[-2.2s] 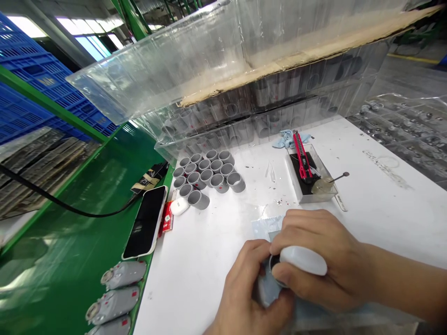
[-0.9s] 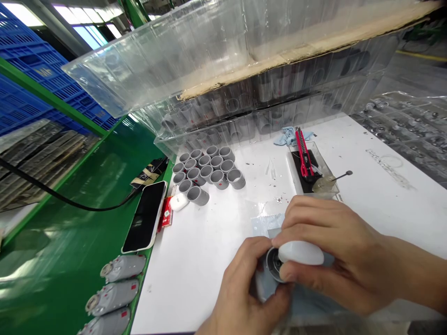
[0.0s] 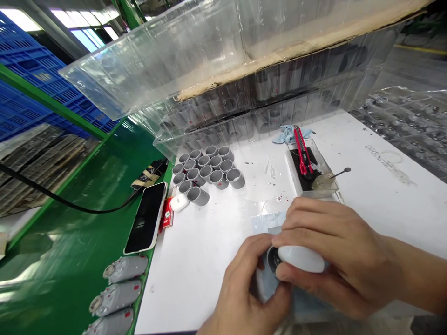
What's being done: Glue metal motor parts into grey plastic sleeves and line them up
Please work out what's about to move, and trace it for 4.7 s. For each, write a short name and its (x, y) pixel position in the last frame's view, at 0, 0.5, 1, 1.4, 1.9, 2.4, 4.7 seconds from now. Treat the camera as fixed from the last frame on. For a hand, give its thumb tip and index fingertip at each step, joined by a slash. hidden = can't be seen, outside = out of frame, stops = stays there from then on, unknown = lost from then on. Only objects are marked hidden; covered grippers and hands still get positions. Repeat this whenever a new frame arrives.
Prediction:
left hand: (279, 281)/(282, 243) (281, 280)/(279, 249) (280, 280)/(281, 244) (280, 282)/(274, 244) (285, 277)/(277, 244) (287, 279)/(274, 246) (275, 267)/(274, 238)
right hand: (287, 274)/(274, 251) (286, 272)/(282, 256) (286, 269)/(277, 251) (285, 268)/(279, 252) (284, 267)/(281, 254) (283, 266)/(273, 247) (371, 174)/(369, 151)

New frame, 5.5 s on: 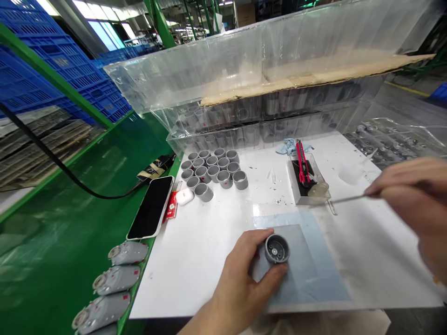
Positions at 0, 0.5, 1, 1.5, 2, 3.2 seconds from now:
grey plastic sleeve: (274, 253) (271, 248) (271, 248) (274, 251) (283, 266) (277, 254)
thin metal applicator rod: (311, 206) (292, 227) (341, 208) (333, 176) (339, 254) (369, 179)
left hand: (278, 265)/(273, 232) (275, 260)/(269, 231) (275, 259)/(270, 232) (277, 260)/(273, 232) (286, 273)/(286, 244) (280, 264)/(277, 237)

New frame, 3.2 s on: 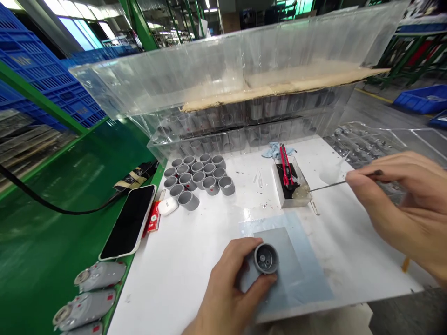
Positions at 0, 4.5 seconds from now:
grey plastic sleeve: (189, 201) (252, 248)
thin metal applicator rod: (340, 183) (312, 185)
left hand: (267, 272)/(263, 244) (259, 254)/(245, 236)
right hand: (354, 176)/(365, 183) (397, 214)/(388, 200)

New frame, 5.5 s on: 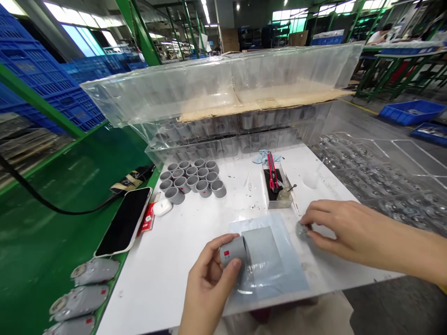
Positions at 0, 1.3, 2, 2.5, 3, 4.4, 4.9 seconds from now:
white glue bottle: (312, 178) (312, 178) (312, 178) (312, 178) (326, 171) (272, 240) (264, 236)
grey plastic sleeve: (233, 252) (230, 252) (247, 255) (258, 252) (256, 252) (247, 257) (247, 252)
metal motor part: (303, 230) (243, 247) (260, 244) (259, 250) (257, 249) (250, 252) (247, 244)
left hand: (239, 254)/(231, 239) (239, 261)/(222, 264) (257, 258)/(246, 240) (262, 256)/(253, 237) (262, 255)/(253, 239) (259, 253)/(247, 249) (255, 256)/(242, 237)
right hand: (310, 231)/(304, 229) (250, 253)/(239, 242) (271, 253)/(260, 250) (320, 195)/(321, 188) (327, 178)/(325, 168) (249, 244)/(253, 234) (250, 245)/(251, 235)

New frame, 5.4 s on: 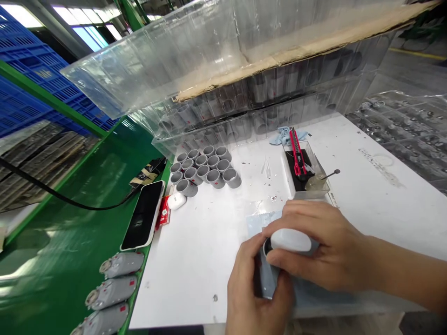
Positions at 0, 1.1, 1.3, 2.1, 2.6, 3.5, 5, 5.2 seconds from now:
right hand: (271, 257)/(275, 244) (282, 258)/(282, 248) (282, 258)/(285, 250) (279, 255)/(270, 241) (279, 258)/(285, 253) (279, 258)/(286, 253) (280, 255)/(268, 239) (280, 255)/(277, 244)

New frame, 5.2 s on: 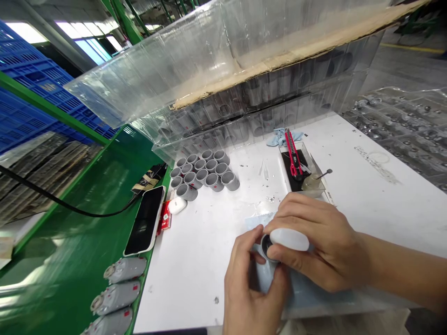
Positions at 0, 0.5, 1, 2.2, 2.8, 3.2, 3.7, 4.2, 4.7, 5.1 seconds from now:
white glue bottle: (288, 239) (288, 239) (289, 238) (289, 236) (289, 236) (289, 232) (290, 233) outside (352, 149) hidden
grey plastic sleeve: (267, 257) (266, 256) (267, 256) (267, 253) (267, 253) (268, 251) (267, 251) (273, 246) stops
metal motor part: (267, 245) (266, 244) (267, 243) (266, 240) (267, 242) (267, 240) (267, 239) (274, 240) stops
left hand: (274, 256)/(262, 232) (278, 257)/(264, 235) (277, 257)/(260, 234) (278, 252)/(266, 230) (277, 254)/(269, 229) (280, 250)/(269, 229) (276, 250)/(264, 229) (274, 252)/(267, 228) (279, 253)/(272, 232) (279, 249)/(262, 225)
right hand: (274, 255)/(272, 245) (273, 253)/(280, 249) (274, 254)/(279, 249) (274, 252)/(281, 248) (272, 249)/(281, 247) (273, 245)/(280, 243) (276, 245)/(279, 241) (411, 168)/(407, 148) (354, 148)/(354, 144) (335, 180)/(327, 166)

